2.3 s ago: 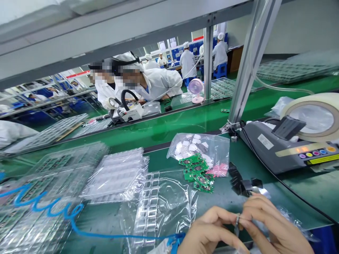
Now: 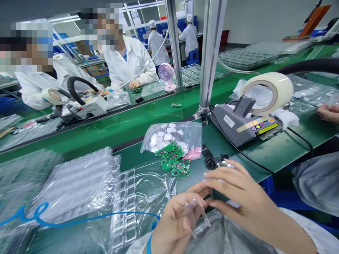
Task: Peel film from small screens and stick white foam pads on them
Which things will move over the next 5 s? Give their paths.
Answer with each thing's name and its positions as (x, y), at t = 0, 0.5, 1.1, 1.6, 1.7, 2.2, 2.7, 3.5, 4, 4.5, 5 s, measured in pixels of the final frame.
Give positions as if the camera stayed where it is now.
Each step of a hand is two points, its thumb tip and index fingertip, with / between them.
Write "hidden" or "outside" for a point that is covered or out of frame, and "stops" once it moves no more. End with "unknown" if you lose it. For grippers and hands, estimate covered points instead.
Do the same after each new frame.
small dark LCD screen: (208, 198) (204, 210) (199, 209) (184, 203) (182, 201) (184, 201) (185, 203) (178, 198) (199, 198) (201, 199) (202, 210)
clear plastic screen frame: (197, 216) (203, 212) (199, 210) (184, 203) (182, 201) (184, 202) (186, 203) (178, 199) (200, 198) (202, 199) (203, 210)
pink connector strip: hidden hidden hidden hidden hidden hidden (190, 159) (220, 206) (212, 195) (226, 217) (201, 199)
left hand: (191, 224)/(204, 207) (200, 224)/(210, 198) (200, 221)/(204, 193) (177, 210)/(187, 189) (175, 209)/(185, 188) (178, 208)/(188, 191) (178, 210)/(190, 189) (176, 207)/(180, 182) (203, 212)/(197, 187) (209, 212)/(197, 190) (200, 221)/(206, 193)
right hand: (214, 194)/(205, 185) (216, 222)/(200, 197) (209, 216)/(194, 198) (199, 160)/(204, 161) (194, 164)/(199, 164) (196, 158)/(191, 157) (194, 157)/(193, 161) (225, 195)/(220, 203) (222, 193)/(216, 200) (230, 206)/(225, 222) (216, 194)/(213, 202)

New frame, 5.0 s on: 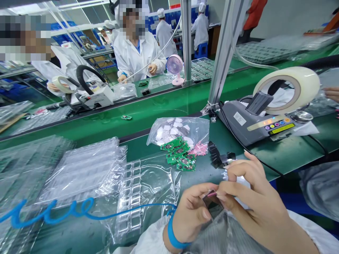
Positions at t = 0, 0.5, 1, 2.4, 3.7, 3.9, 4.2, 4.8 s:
small dark LCD screen: (213, 204) (208, 205) (205, 203) (201, 177) (161, 174) (145, 176) stops
clear plastic screen frame: (213, 204) (209, 206) (206, 204) (201, 177) (161, 174) (162, 174) stops
pink connector strip: (212, 193) (245, 230) (246, 234) hidden (210, 180) stops
left hand: (211, 215)/(216, 188) (204, 213)/(216, 187) (199, 209)/(215, 188) (199, 183)/(201, 177) (156, 182)/(159, 174) (154, 179)/(155, 170) (157, 174)/(159, 166) (162, 177)/(163, 167)
right hand: (226, 189)/(223, 197) (253, 217)/(253, 239) (246, 209)/(249, 225) (201, 159)/(189, 165) (193, 179)/(189, 185) (192, 180)/(189, 187) (191, 185)/(189, 192) (188, 193)/(186, 200)

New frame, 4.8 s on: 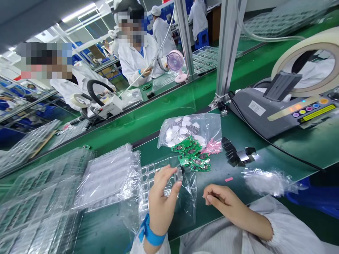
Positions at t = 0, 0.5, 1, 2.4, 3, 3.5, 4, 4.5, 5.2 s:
small dark LCD screen: (180, 173) (178, 171) (176, 173) (219, 212) hidden (234, 215) (234, 219) (230, 217) (226, 213)
clear plastic screen frame: (177, 175) (161, 174) (166, 174) (205, 251) outside (214, 217) (229, 207) (227, 208) (224, 206)
left hand: (177, 180)/(177, 170) (160, 177)/(160, 170) (161, 175)/(166, 170) outside/(215, 242) outside (204, 213)/(225, 209) (219, 202)/(237, 193) (216, 203)/(231, 195) (216, 204)/(230, 195)
right hand: (206, 195)/(205, 202) (183, 171)/(182, 174) (178, 175)/(180, 170) (219, 207)/(224, 197) (242, 216)/(237, 213) (241, 200)/(239, 189) (243, 216)/(231, 196) (239, 213)/(232, 197) (233, 216)/(221, 193)

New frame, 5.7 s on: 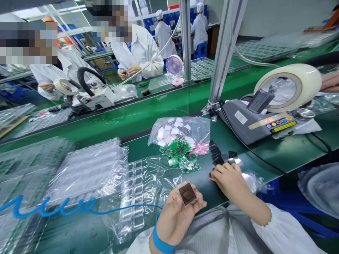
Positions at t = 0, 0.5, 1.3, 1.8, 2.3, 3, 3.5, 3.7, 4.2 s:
small dark LCD screen: (188, 193) (211, 200) (202, 200) (193, 192) (185, 185) (213, 202) (214, 191) (213, 188) (205, 186)
clear plastic screen frame: (188, 194) (211, 200) (202, 200) (193, 192) (185, 185) (213, 202) (214, 191) (213, 188) (205, 186)
pink connector strip: (210, 178) (209, 190) (200, 191) (191, 184) (183, 177) (208, 191) (210, 182) (210, 180) (202, 177)
white foam pad: hidden hidden hidden hidden hidden (222, 190) (222, 188) (219, 184) (218, 182)
left hand: (180, 194)/(192, 187) (206, 198)/(218, 199) (196, 202)/(208, 194) unknown
right hand: (213, 173)/(215, 180) (219, 186)/(215, 196) (214, 147)/(211, 148) (190, 134)/(187, 127) (198, 133)/(200, 133) (224, 184)/(218, 170) (229, 186)/(213, 175) (226, 183)/(213, 176) (238, 177)/(236, 178)

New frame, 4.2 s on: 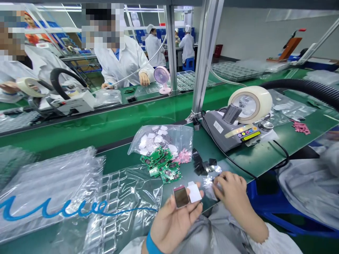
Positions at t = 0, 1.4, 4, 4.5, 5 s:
small dark LCD screen: (181, 198) (196, 218) hidden hidden (186, 198)
clear plastic screen frame: (181, 198) (196, 218) hidden hidden (186, 198)
white foam pad: (194, 192) (198, 209) hidden hidden (188, 207)
left hand: (175, 195)/(189, 189) (187, 200)/(206, 222) unknown
right hand: (217, 185)/(215, 186) (206, 217)/(196, 211) (251, 134)/(249, 133) (249, 137)/(249, 143) (223, 215)/(220, 215)

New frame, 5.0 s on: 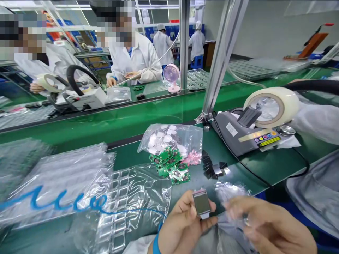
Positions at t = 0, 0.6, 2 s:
white foam pad: (204, 214) hidden (177, 209)
left hand: (197, 212)/(201, 205) (197, 198)/(196, 209) (177, 221)/(167, 187)
right hand: (250, 230)/(247, 230) (210, 196)/(212, 208) (199, 204)/(193, 213)

